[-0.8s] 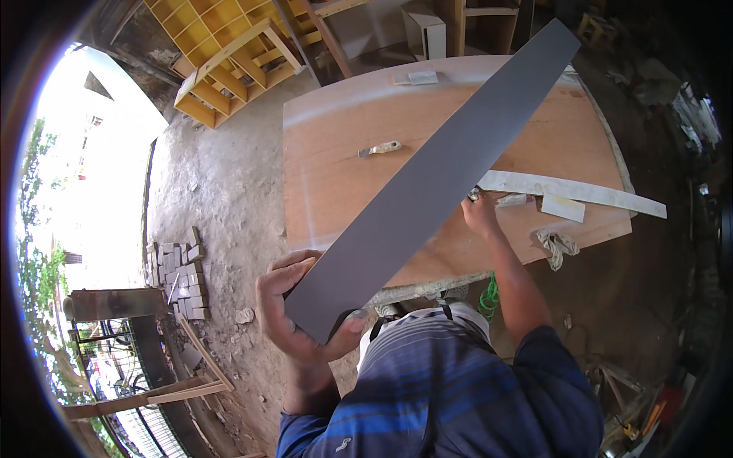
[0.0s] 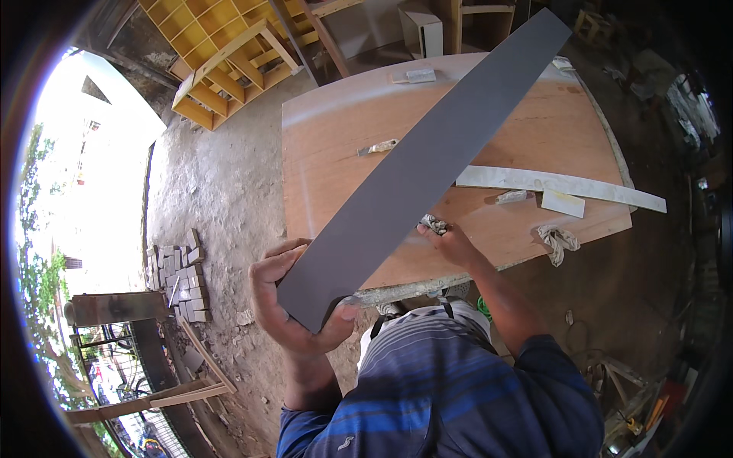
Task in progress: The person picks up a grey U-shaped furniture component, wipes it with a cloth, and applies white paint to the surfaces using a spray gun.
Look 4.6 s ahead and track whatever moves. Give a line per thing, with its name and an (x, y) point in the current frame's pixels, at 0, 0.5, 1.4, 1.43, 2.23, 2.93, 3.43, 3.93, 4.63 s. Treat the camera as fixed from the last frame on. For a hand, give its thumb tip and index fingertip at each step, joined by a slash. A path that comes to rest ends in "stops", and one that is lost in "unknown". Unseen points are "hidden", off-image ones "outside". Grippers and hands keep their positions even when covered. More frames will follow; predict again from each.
grey U-shaped furniture component: (415, 183) (416, 184) (411, 180) (409, 179) (261, 170) (238, 155) (283, 128) (276, 139) (276, 139)
metal spray gun with paint cup: (433, 224) (446, 214) (446, 203) (450, 199) (525, 194) (520, 239) (476, 316) (464, 343) (468, 358)
green coiled air hose: (483, 307) (483, 307) (483, 307) (483, 307) (483, 307) (483, 307) (447, 379) (443, 386) (442, 364)
left hand: (357, 304)/(297, 252) (363, 311)/(298, 253) (355, 300)/(290, 248) (354, 298)/(289, 247) (196, 176)/(204, 151) (214, 168)/(194, 145) (230, 154)/(171, 129) (422, 390)/(472, 340) (466, 368)/(483, 348)
right hand: (421, 228)/(422, 224) (430, 214)/(431, 207) (435, 205)/(434, 200) (438, 201)/(438, 196) (496, 226)/(504, 209) (492, 269)/(507, 251) (441, 331)/(465, 326) (435, 355)/(459, 354) (449, 375)/(457, 370)

